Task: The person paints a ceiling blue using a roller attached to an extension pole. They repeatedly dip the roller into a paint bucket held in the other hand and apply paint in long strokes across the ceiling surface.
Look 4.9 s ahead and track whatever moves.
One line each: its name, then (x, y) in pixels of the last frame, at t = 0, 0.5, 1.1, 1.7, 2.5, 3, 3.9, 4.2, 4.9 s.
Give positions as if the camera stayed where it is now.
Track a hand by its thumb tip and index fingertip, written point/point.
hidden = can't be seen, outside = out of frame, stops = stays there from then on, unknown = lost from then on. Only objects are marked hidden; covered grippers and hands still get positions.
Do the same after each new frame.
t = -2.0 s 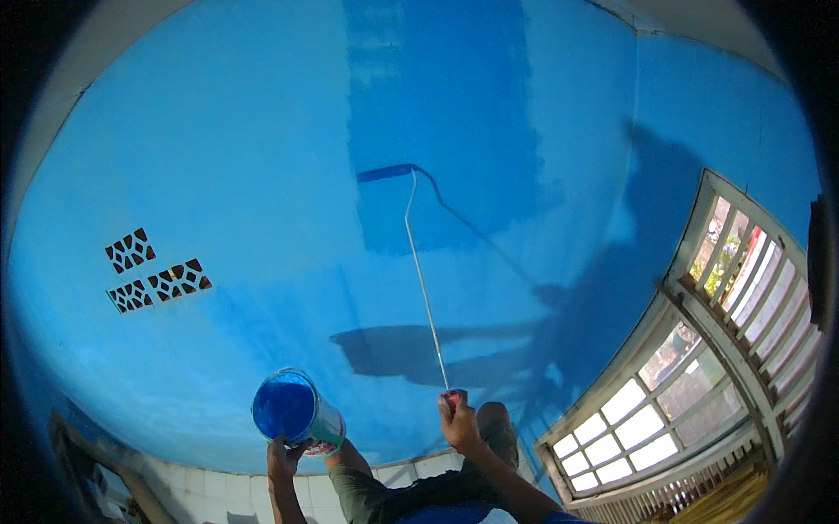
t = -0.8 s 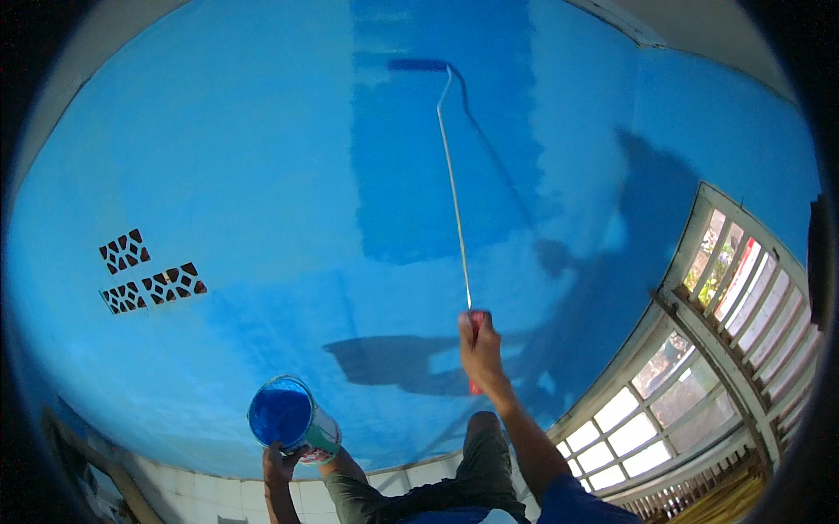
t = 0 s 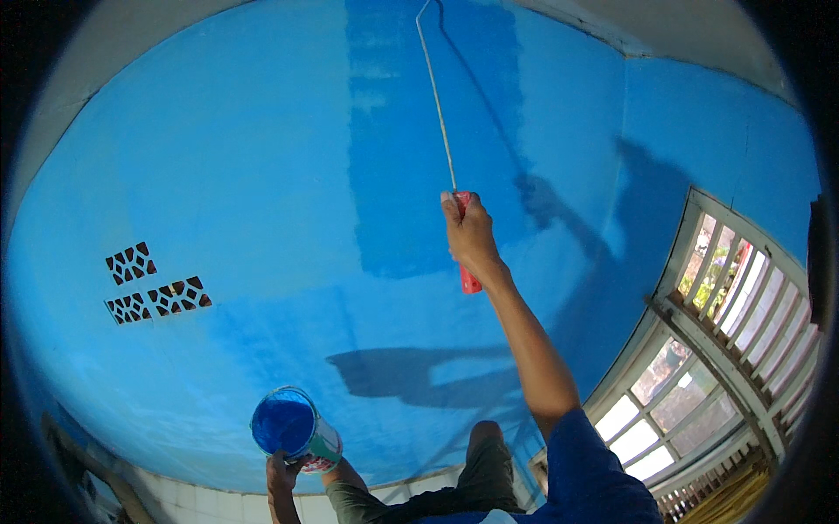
long-handled paint roller with red grip: (443, 131) (434, 126) (416, 155) (457, 345) (398, 415) (365, 405) (393, 422) (388, 434) (378, 354)
left hand: (308, 459)/(292, 454) (308, 462)/(287, 452) (303, 464)/(288, 461) (293, 447)/(299, 442) (303, 453)/(290, 439) (305, 459)/(288, 444) (293, 448)/(293, 440) (291, 449)/(291, 441) (305, 457)/(293, 445)
right hand: (445, 200)/(454, 209) (432, 198)/(444, 204) (416, 222)/(429, 226) (490, 436)/(497, 431) (500, 410)/(496, 382) (426, 392)/(434, 370) (509, 424)/(498, 400) (501, 448)/(498, 437) (486, 451)/(494, 440)

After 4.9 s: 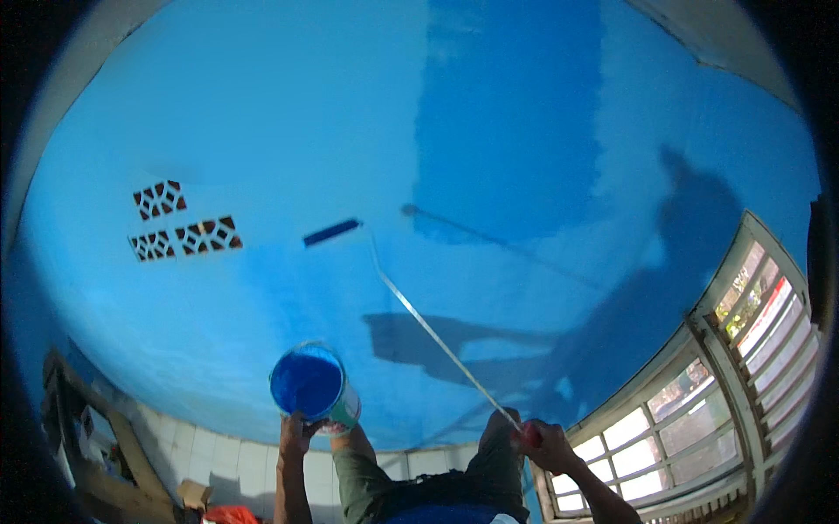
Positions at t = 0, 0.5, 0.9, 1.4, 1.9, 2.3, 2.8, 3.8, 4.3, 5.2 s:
long-handled paint roller with red grip: (422, 322) (532, 164) (523, 114) (501, 185) (502, 197) (493, 199) (488, 222) (469, 231) (459, 289) (461, 91)
right hand: (515, 444)/(524, 433) (535, 281)/(534, 283) (520, 196)/(522, 202) (496, 285)/(503, 284) (495, 296)/(502, 296) (485, 303)/(492, 301) (483, 325)/(491, 322) (467, 334)/(475, 331) (460, 400)/(469, 397) (455, 163)/(466, 176)

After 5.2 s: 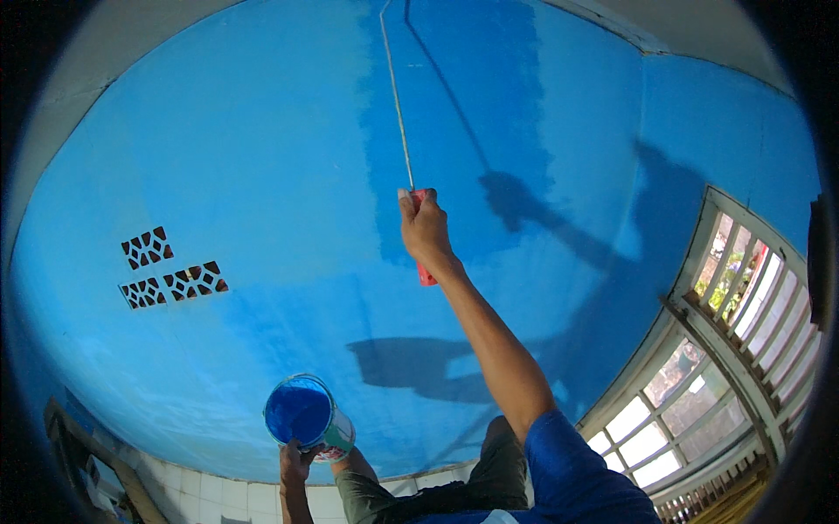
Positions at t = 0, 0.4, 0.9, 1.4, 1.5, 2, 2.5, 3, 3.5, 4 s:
long-handled paint roller with red grip: (402, 128) (416, 245) (479, 221) (478, 209) (478, 218) (476, 223) (483, 214) (473, 205) (468, 206) (465, 207)
right hand: (403, 195)/(416, 205) (426, 339)/(434, 335) (474, 310)/(479, 308) (477, 298)/(483, 298) (478, 302)/(484, 302) (475, 303)/(480, 304) (485, 300)/(492, 299) (478, 290)/(486, 292) (470, 288)/(479, 290) (468, 289)/(479, 292)

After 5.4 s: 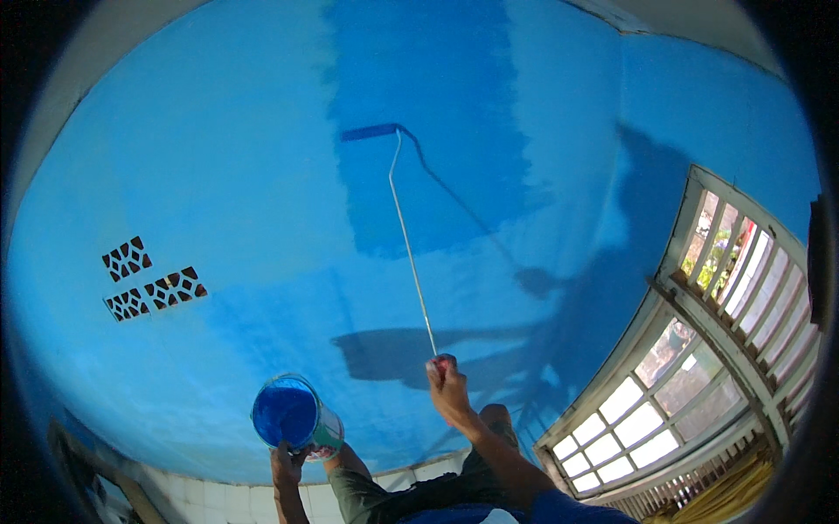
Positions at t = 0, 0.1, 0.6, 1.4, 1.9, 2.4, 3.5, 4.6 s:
long-handled paint roller with red grip: (410, 255) (423, 257) (478, 186) (464, 110) (456, 256) (489, 190) (484, 113) (436, 280)
small bucket of blue paint: (296, 417) (299, 415) (298, 415) (300, 415) (299, 416) (298, 416) (295, 416) (263, 443)
left hand: (307, 447)/(292, 442) (309, 448)/(293, 442) (309, 447)/(294, 442) (307, 448)/(291, 441) (297, 442)/(288, 438) (310, 450)/(295, 444) (302, 446)/(289, 441) (274, 477)/(257, 473)
right hand: (429, 364)/(438, 360) (442, 369)/(451, 364) (485, 267)/(492, 272) (466, 179)/(474, 192) (467, 348)/(472, 348) (492, 278)/(495, 282) (489, 186)/(496, 197) (453, 379)/(463, 376)

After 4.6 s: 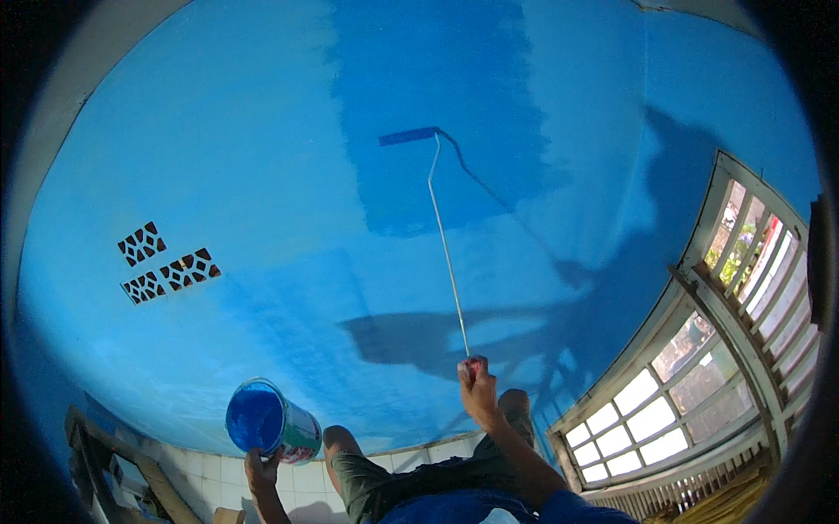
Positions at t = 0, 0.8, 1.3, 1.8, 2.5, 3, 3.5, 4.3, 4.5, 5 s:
long-handled paint roller with red grip: (447, 259) (430, 256) (429, 166) (377, 83) (366, 91) (358, 83) (365, 161) (377, 249) (361, 166) (380, 303)
small bucket of blue paint: (271, 421) (287, 455) (286, 422) (283, 406) (257, 420) (243, 416) (250, 419) (266, 422) stops
left hand: (280, 454)/(263, 450) (300, 475)/(283, 468) (299, 434)/(289, 424) (290, 420)/(274, 406) (255, 445)/(239, 432) (242, 446)/(227, 435) (249, 449)/(233, 440) (261, 457)/(250, 451) (261, 451)/(259, 449) (265, 457)/(262, 450)
right hand: (461, 363)/(471, 360) (441, 371)/(451, 365) (427, 301)/(444, 290) (380, 215)/(401, 205) (358, 223)/(380, 214) (353, 209)/(376, 202) (364, 295)/(383, 288) (375, 378)/(393, 374) (359, 312)/(381, 307) (381, 430)/(401, 420)

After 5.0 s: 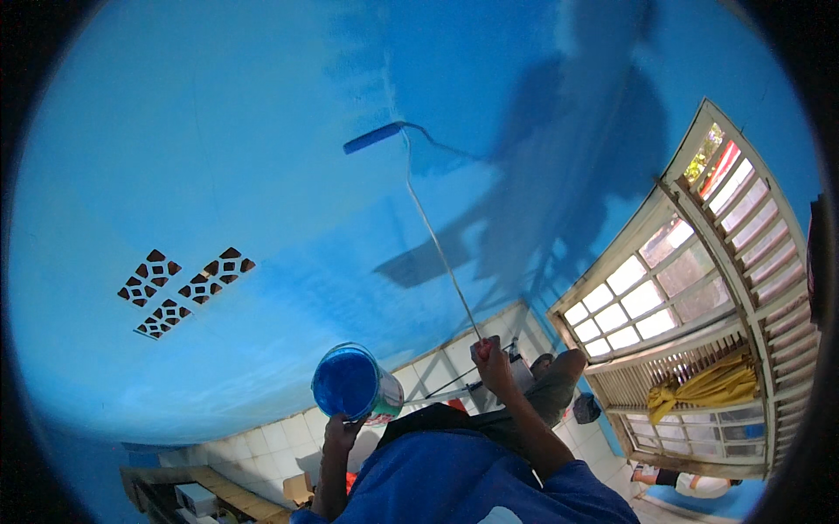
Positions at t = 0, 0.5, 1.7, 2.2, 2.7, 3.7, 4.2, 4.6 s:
long-handled paint roller with red grip: (435, 242) (442, 251) (466, 287) (476, 282) (473, 285) (470, 272) (508, 304) (534, 305)
small bucket of blue paint: (355, 384) (358, 384) (362, 384) (361, 390) (362, 395) (377, 376) (391, 367) (387, 375)
left hand: (365, 420)/(356, 415) (364, 420)/(356, 416) (362, 419)/(363, 407) (366, 419)/(365, 413) (363, 431)/(363, 420) (369, 407)/(369, 404) (382, 393)/(383, 390) (375, 400)/(379, 392)
right hand: (472, 354)/(485, 340) (476, 351)/(489, 344) (492, 373)/(502, 367) (498, 373)/(509, 376) (496, 373)/(506, 371) (518, 366)/(532, 358) (567, 398)/(578, 391) (565, 401)/(576, 401)

